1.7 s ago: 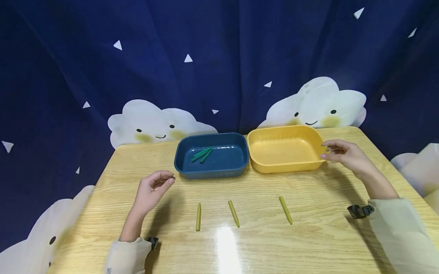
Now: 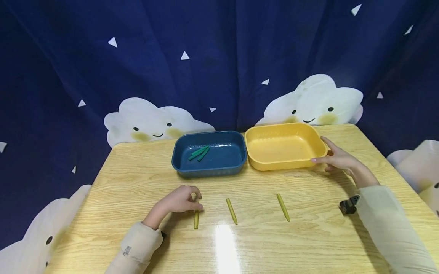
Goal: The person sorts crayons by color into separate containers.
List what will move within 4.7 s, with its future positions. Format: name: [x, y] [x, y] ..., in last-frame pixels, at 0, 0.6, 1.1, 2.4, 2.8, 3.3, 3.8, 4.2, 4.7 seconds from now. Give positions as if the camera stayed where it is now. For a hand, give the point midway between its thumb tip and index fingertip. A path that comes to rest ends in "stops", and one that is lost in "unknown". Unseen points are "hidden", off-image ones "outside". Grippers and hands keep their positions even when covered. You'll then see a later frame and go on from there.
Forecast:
yellow crayon: [196, 218] [196, 218] [210, 202] [239, 143] [250, 132] [263, 127] [269, 125] [269, 134] [265, 142]
left hand: [204, 203] [203, 206] [214, 193] [240, 134] [251, 123] [265, 117] [271, 117] [272, 127] [269, 138]

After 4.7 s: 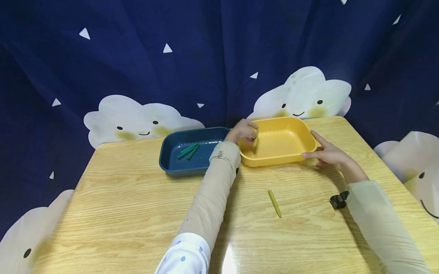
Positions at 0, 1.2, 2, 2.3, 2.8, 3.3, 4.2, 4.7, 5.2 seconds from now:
yellow crayon: [256, 139] [265, 148] stops
left hand: [259, 134] [264, 145] [246, 162] [239, 172] [229, 193] [223, 198] [221, 202] [218, 204] [222, 201]

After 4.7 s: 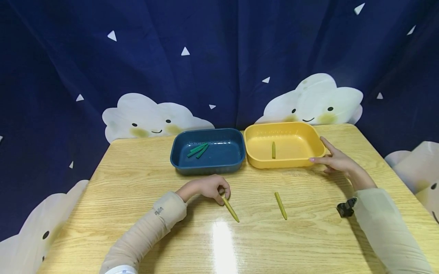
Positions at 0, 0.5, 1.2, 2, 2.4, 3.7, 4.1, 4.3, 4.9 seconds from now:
yellow crayon: [230, 209] [233, 207] [238, 190] [246, 163] [250, 150] [272, 126] [274, 127] [274, 130] [274, 141]
left hand: [226, 202] [230, 199] [234, 184] [240, 160] [243, 146] [268, 120] [274, 118] [274, 119] [272, 132]

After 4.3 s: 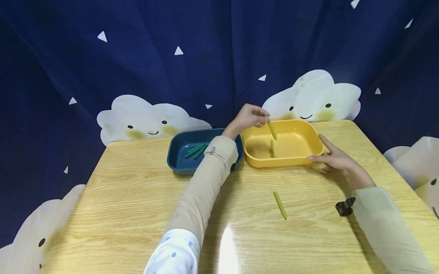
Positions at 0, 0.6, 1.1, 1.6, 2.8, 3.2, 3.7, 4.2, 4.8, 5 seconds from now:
yellow crayon: [272, 129] [271, 140] [278, 143] [284, 147] stops
left hand: [271, 118] [269, 131] [274, 133] [277, 133] [285, 157] [285, 179] [282, 192] [279, 197] stops

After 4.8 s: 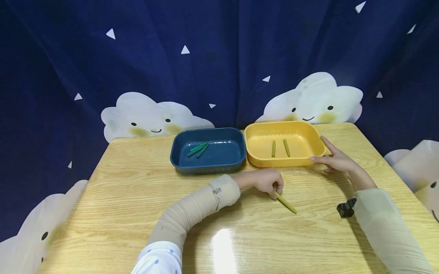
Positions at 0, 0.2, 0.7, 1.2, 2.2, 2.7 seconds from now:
yellow crayon: [285, 203] [289, 201] [290, 185] [295, 165] [295, 126] [290, 115]
left hand: [279, 197] [282, 195] [285, 181] [289, 161] [290, 121] [283, 111]

